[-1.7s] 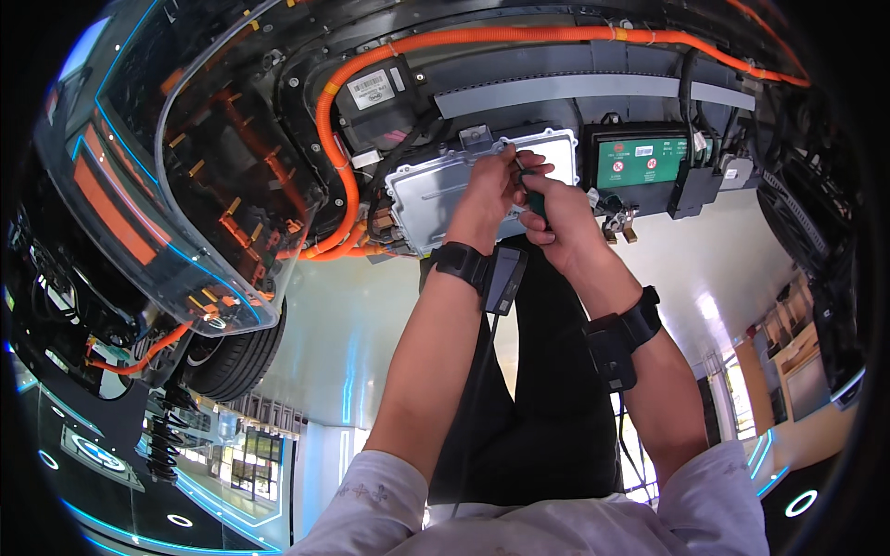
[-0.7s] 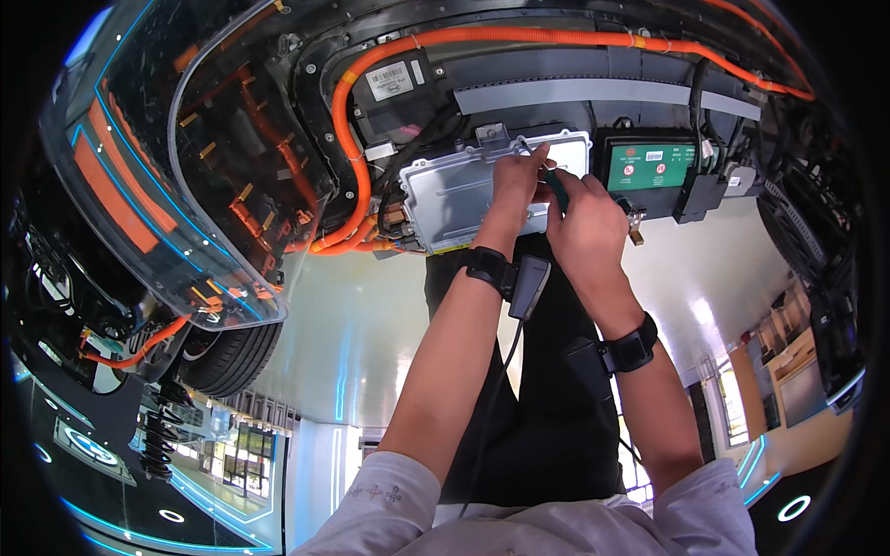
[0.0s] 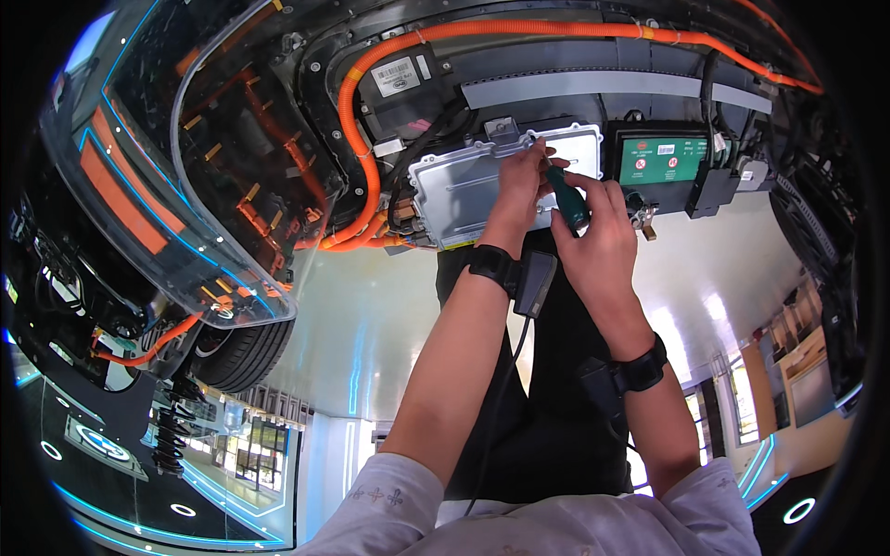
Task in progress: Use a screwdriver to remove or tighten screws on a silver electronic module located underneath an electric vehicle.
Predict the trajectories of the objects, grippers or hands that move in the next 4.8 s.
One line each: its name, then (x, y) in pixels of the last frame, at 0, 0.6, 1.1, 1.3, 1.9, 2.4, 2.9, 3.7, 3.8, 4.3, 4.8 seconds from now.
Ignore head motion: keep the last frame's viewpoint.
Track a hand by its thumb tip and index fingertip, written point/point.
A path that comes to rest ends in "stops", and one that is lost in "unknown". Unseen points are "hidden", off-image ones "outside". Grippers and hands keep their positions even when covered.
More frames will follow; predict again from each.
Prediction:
green-handled screwdriver: (559, 181) (568, 181) (572, 184) (569, 187) (557, 198) (554, 195) (557, 192) (560, 185) (559, 180) (555, 191) (541, 189)
right hand: (561, 195)/(583, 173) (567, 207)/(585, 189) (580, 200)/(599, 186) (572, 196)/(588, 186) (559, 202)/(560, 198) (564, 193)/(549, 199) (566, 186)/(541, 192) (574, 174)/(548, 166) (577, 172)/(548, 170) (573, 176)/(544, 188) (560, 179)/(536, 187)

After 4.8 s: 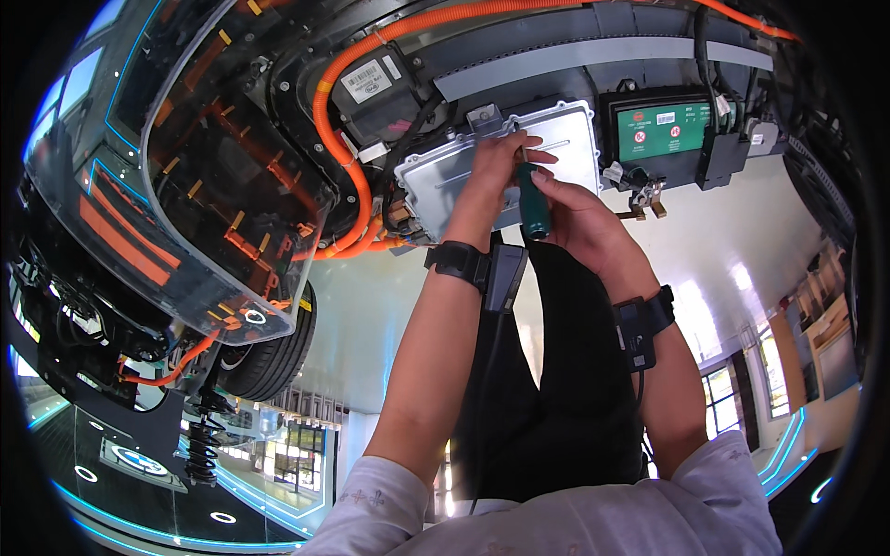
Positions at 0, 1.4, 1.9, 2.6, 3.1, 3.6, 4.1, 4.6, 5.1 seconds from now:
green-handled screwdriver: (528, 178) (536, 191) (538, 192) (542, 177) (544, 190) (551, 174) (555, 161) (550, 151) (558, 146)
left hand: (530, 130)/(539, 139) (528, 131)/(526, 139) (532, 133)/(532, 140) (534, 132)/(541, 134) (531, 131)/(527, 132) (524, 131)/(515, 115) stops
right hand: (543, 165)/(521, 176) (547, 177)/(517, 183) (548, 171)/(521, 183) (559, 159)/(530, 157) (557, 170)/(527, 171) (559, 174)/(554, 162) (561, 168)/(568, 139) (561, 171)/(563, 140) (582, 168)/(579, 140)

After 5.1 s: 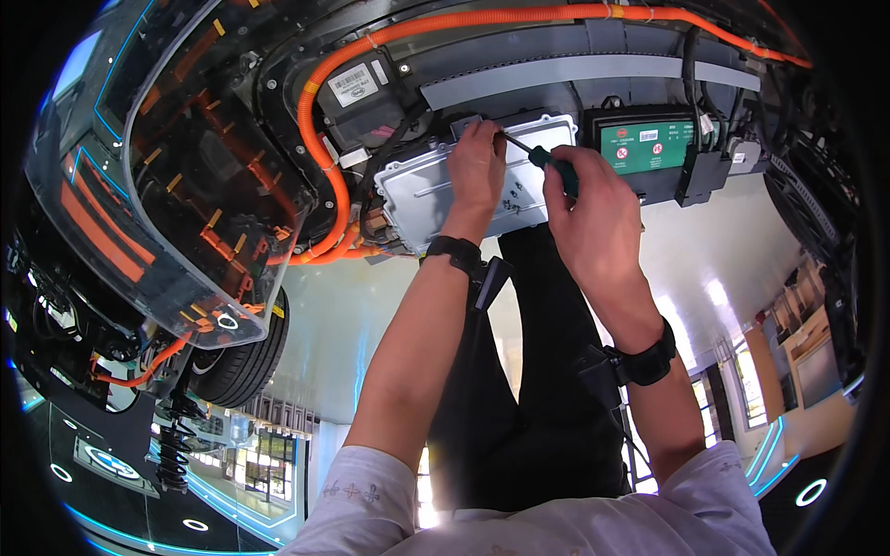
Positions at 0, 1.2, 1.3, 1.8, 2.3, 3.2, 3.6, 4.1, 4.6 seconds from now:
green-handled screwdriver: (542, 157) (506, 222) (491, 220) (476, 216) (470, 223) hidden hidden (439, 198) (439, 224)
left hand: (500, 133)/(500, 126) (470, 173)/(468, 166) (461, 173)/(452, 160) (453, 169)/(447, 151) (456, 173)/(444, 151) (448, 169)/(445, 146) (458, 183)/(447, 150) (449, 180)/(447, 153) (443, 188)/(451, 203)
right hand: (566, 180)/(564, 152) (523, 250)/(528, 219) (504, 250)/(510, 217) (485, 250)/(492, 218) (475, 259)/(482, 220) (434, 207)/(447, 193) (451, 222)/(445, 194) (468, 185)/(433, 200) (453, 239)/(462, 209)

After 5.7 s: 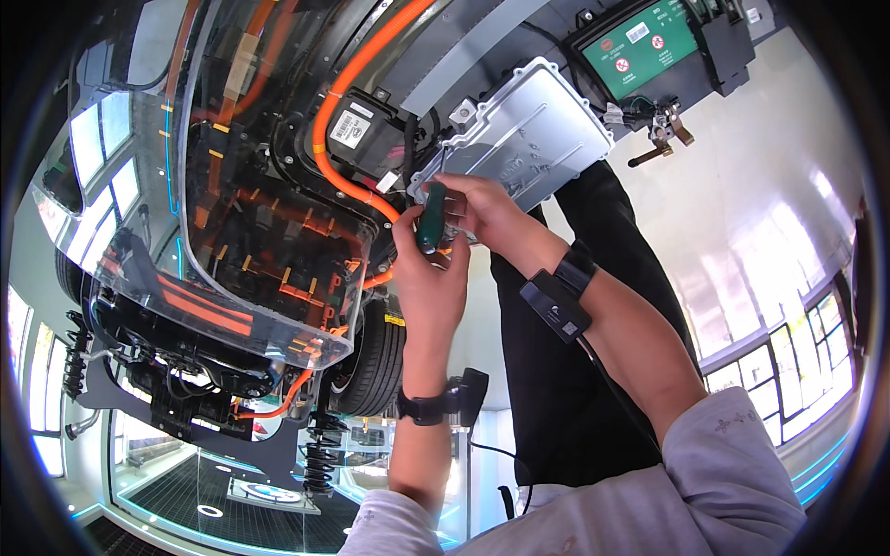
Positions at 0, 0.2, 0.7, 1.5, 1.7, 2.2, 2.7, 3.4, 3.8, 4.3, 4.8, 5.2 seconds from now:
green-handled screwdriver: (435, 202) (443, 199) (443, 201) (438, 199) (443, 202) (440, 197) (451, 199) (445, 211) (446, 197) (476, 192) (474, 182) (478, 189)
left hand: (456, 221)/(431, 211) (453, 226)/(421, 225) (455, 229)/(421, 220) (460, 224)/(423, 220) (469, 220)/(431, 216) (465, 213)/(426, 205) (463, 228)/(428, 209) (460, 220)/(433, 227) (453, 219)/(440, 226) (453, 163)/(477, 171) (459, 147)/(480, 156) (455, 152)/(473, 166)
right hand: (443, 171)/(434, 176) (440, 170)/(427, 183) (447, 167)/(427, 178) (447, 165)/(432, 177) (446, 162)/(429, 178) (448, 164)/(430, 180) (454, 163)/(435, 184) (448, 186)/(434, 195) (446, 193)/(463, 180) (481, 216)/(466, 181) (476, 210)/(460, 173) (483, 214)/(473, 183)

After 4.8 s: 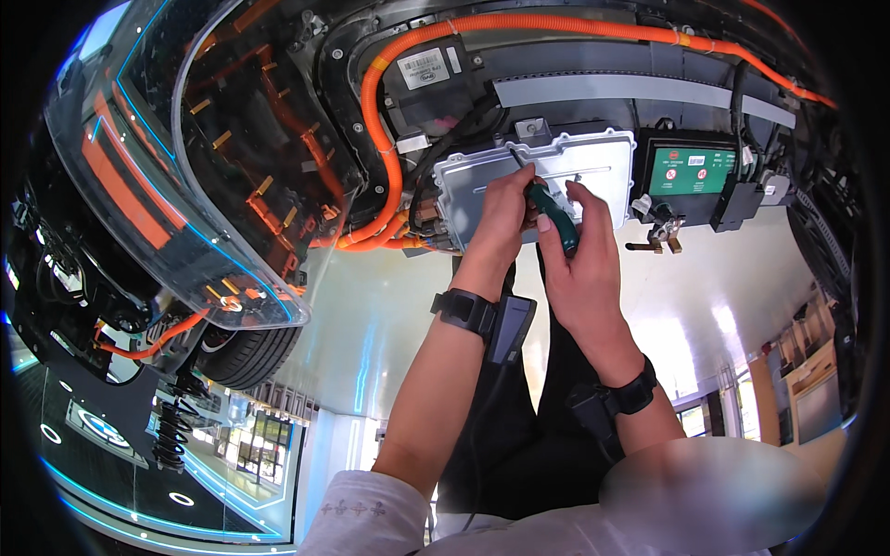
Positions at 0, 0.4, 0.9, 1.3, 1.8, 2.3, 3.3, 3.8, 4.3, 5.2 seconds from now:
green-handled screwdriver: (541, 197) (538, 206) (537, 202) (539, 205) (519, 213) (514, 210) (520, 231) (538, 201) (536, 207) (583, 257)
left hand: (527, 157)/(541, 177) (522, 158)/(530, 181) (517, 151)/(536, 169) (522, 154)/(537, 168) (511, 155)/(525, 172) (503, 154)/(513, 165) (493, 141)/(489, 156) (501, 141)/(481, 145) (496, 135)/(476, 148) (503, 144)/(486, 149)
right hand: (550, 227)/(563, 187) (543, 232)/(559, 201) (528, 230)/(550, 191) (540, 227)/(553, 195) (521, 234)/(541, 206) (513, 230)/(543, 196) (517, 242)/(528, 206) (533, 240)/(533, 208) (519, 237)/(545, 195) (584, 304)/(585, 266)

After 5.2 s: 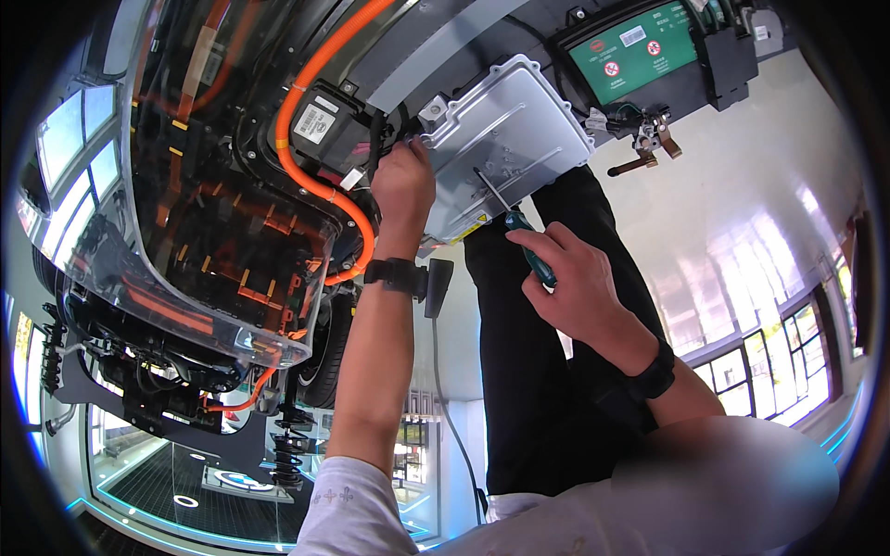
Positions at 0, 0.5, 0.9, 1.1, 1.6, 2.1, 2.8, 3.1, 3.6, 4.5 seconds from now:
green-handled screwdriver: (515, 222) (510, 223) (554, 221) (559, 222) (444, 239) (417, 234) (380, 232) (376, 215) (382, 216) (394, 218)
left hand: (418, 140)/(408, 151) (417, 138)/(410, 149) (479, 154)/(467, 153) (478, 165)/(467, 169) (417, 188)/(430, 182) (399, 179)/(409, 174) (391, 214)/(384, 180) (372, 198)/(394, 200) (394, 196)/(411, 188) (387, 190)/(401, 209)
right hand: (536, 271)/(519, 233) (532, 272)/(516, 233) (568, 270)/(557, 230) (576, 266)/(563, 227) (473, 275)/(447, 247) (440, 271)/(418, 240) (370, 231)/(377, 216) (388, 251)/(383, 240) (387, 252)/(384, 235) (368, 246)/(390, 216)

